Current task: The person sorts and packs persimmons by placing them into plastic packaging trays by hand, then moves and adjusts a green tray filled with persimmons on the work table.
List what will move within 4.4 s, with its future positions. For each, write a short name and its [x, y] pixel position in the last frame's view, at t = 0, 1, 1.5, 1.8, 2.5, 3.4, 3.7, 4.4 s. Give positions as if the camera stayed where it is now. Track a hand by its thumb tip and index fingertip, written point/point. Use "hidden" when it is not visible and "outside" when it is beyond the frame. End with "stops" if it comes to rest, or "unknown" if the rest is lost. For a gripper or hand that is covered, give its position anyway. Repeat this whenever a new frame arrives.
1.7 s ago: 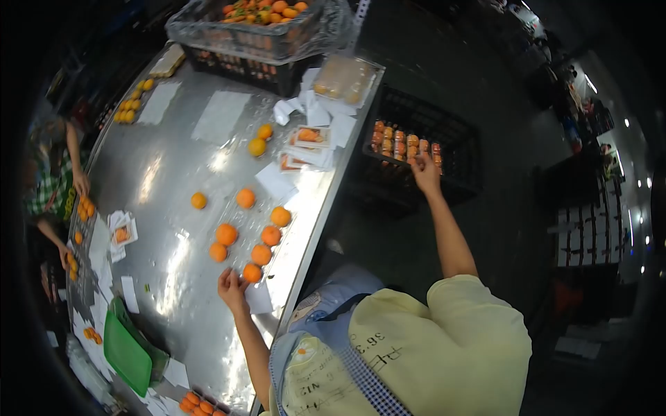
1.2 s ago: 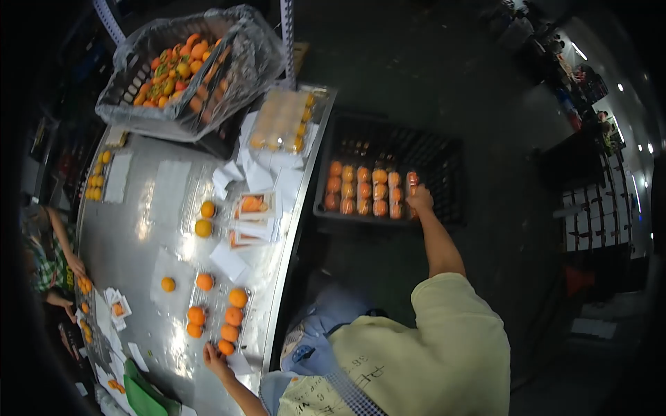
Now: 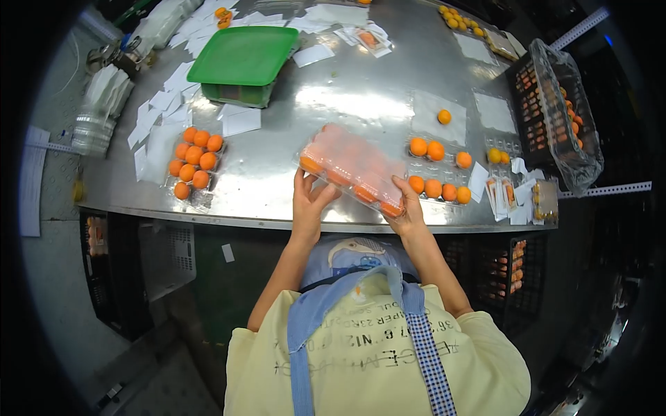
clear clamshell tray of persimmons: [352, 170] [318, 155] [315, 155] [320, 158] [335, 170] [336, 175] [334, 171] [340, 174]
left hand: [332, 183]/[310, 161] [310, 180]/[305, 173] [306, 180]/[303, 172] [309, 181]/[302, 171] [326, 202]/[324, 198] [293, 181]/[293, 178] [298, 163]/[291, 152] [304, 156]/[310, 137]
right hand: [396, 177]/[385, 169] [316, 186]/[303, 161] [315, 182]/[299, 162] [307, 182]/[297, 167] [343, 72]/[339, 61] [340, 142]/[338, 133] [347, 131]/[345, 125] [362, 140]/[361, 136]

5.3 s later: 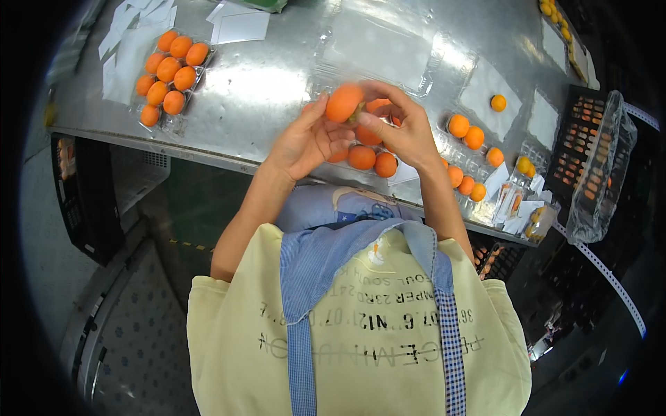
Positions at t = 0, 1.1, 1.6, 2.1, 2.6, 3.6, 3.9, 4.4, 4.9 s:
orange persimmon: [343, 102] [344, 178] [202, 143] [166, 129] [158, 134] [155, 142] [150, 138] [128, 118] [139, 138]
left hand: [320, 92]/[351, 100] [341, 192]/[328, 154] [209, 160]/[186, 123] [147, 116]/[180, 104] [150, 111]/[164, 113] [142, 110]/[179, 103] [137, 119]/[167, 107] [118, 145]/[139, 128] [131, 146]/[141, 139]
right hand: [360, 118]/[364, 87] [347, 200]/[342, 153] [207, 136]/[211, 123] [171, 151]/[166, 104] [171, 132]/[169, 104] [162, 155]/[146, 132] [160, 153]/[139, 129] [135, 126]/[123, 106] [148, 145]/[134, 125]

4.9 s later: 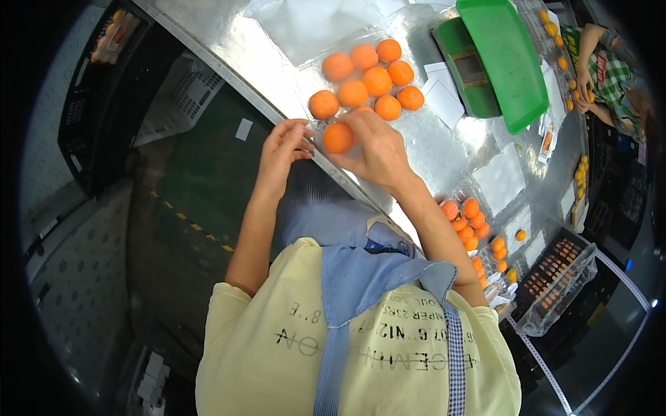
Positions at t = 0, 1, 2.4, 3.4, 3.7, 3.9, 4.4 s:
orange persimmon: [338, 138] [300, 133] [292, 128] [363, 147] [395, 117] [391, 109] [390, 107]
orange persimmon: [387, 108] [384, 108] hidden hidden [343, 130] stops
left hand: [299, 127]/[307, 124] [286, 126]/[300, 122] [277, 123]/[290, 120] [360, 146]/[357, 129] [347, 132]/[345, 120] [338, 132]/[340, 123] [340, 135]/[343, 129]
right hand: [339, 152]/[345, 121] [394, 115]/[394, 99] [356, 141]/[358, 108] [369, 165]/[370, 129] [390, 133]/[409, 108] [387, 123]/[407, 102] [386, 123]/[408, 106]

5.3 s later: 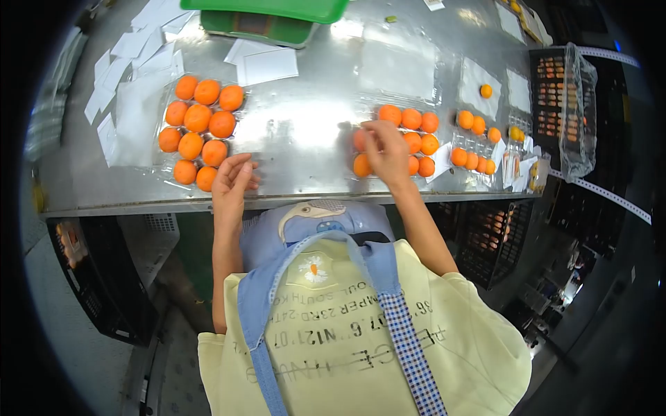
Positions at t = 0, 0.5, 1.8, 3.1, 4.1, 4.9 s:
orange persimmon: [386, 145] [402, 143] [417, 157] [388, 141] stops
reddish persimmon: [361, 139] [361, 139] [361, 139] [365, 142] [407, 151] [418, 168]
left hand: [248, 165]/[250, 155] [354, 165]/[352, 156] [426, 173]/[411, 139] [364, 153]/[381, 132] [409, 150]/[407, 139] [432, 184]/[429, 155]
right hand: [368, 135]/[366, 126] [405, 147]/[402, 135] [437, 149]/[421, 142] unknown

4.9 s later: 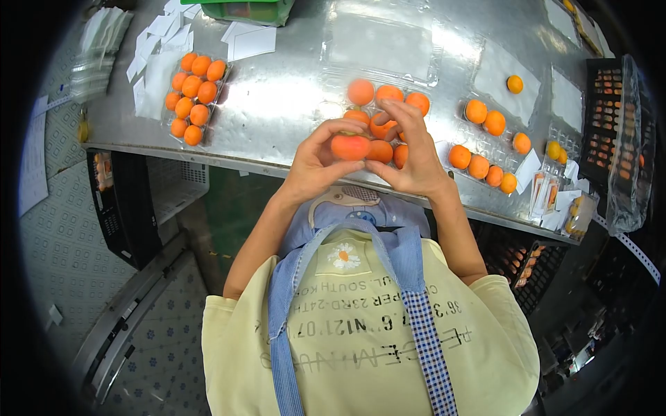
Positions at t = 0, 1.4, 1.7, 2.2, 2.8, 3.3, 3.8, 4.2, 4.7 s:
reddish persimmon: [351, 147] [318, 148] [276, 155] [227, 147] [235, 125] [225, 117] [212, 120] [202, 112] [205, 108]
left hand: [362, 168]/[359, 129] [305, 133]/[335, 146] [260, 137]/[285, 154] [208, 133]/[222, 152] [199, 124]/[226, 114] [189, 119]/[210, 112] [182, 117]/[204, 110] [169, 111]/[190, 107] [157, 113]/[172, 109]
right hand: [372, 160]/[382, 102] [331, 165]/[328, 132] [274, 162]/[276, 140] [223, 140]/[224, 133] [217, 143]/[223, 110] [199, 137]/[208, 104] [188, 137]/[181, 106] [179, 130]/[177, 100] [180, 123]/[179, 97]

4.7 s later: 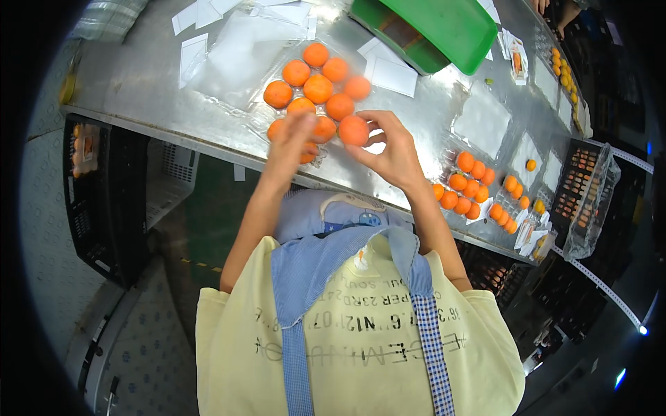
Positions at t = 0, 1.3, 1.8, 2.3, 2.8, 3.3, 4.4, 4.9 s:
clear clamshell tray of persimmons: [310, 99] [314, 103] [310, 105] [266, 54] outside outside outside outside
reddish persimmon: [354, 131] [263, 123] [263, 123] [263, 123] [263, 123] [263, 123] hidden hidden
left hand: [310, 115]/[315, 115] [234, 98]/[241, 99] [235, 113]/[242, 111] [173, 92]/[178, 82] outside outside [435, 154]/[430, 143] [441, 170]/[448, 151]
right hand: [353, 147]/[360, 114] [347, 98]/[351, 88] [346, 133]/[344, 132] [335, 72]/[337, 70] outside outside [512, 204]/[511, 198] [496, 194]/[504, 179]

